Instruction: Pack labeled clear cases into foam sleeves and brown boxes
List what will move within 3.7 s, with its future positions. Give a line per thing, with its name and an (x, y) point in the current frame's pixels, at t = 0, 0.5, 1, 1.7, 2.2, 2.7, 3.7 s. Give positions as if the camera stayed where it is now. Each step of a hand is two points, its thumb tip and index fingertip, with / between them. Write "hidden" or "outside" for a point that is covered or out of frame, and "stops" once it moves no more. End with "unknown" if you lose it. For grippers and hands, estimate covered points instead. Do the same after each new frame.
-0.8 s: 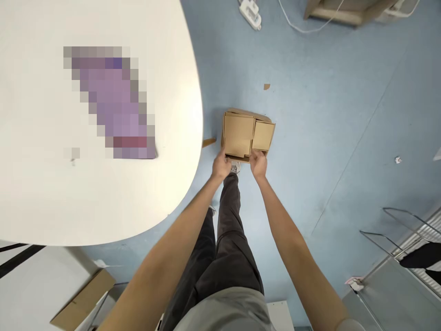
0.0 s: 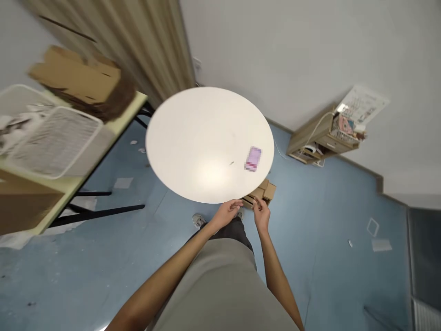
left hand: (242, 207)/(243, 203) (122, 210)/(134, 200) (17, 196)/(46, 189) (1, 141)/(28, 145) outside/(29, 154) outside/(22, 163) (12, 187)/(50, 168)
right hand: (255, 199)/(253, 196) (160, 195)/(168, 187) (74, 161)/(79, 155) (98, 134)/(106, 137) (95, 137)/(104, 140) (90, 141)/(98, 141) (66, 170)/(86, 168)

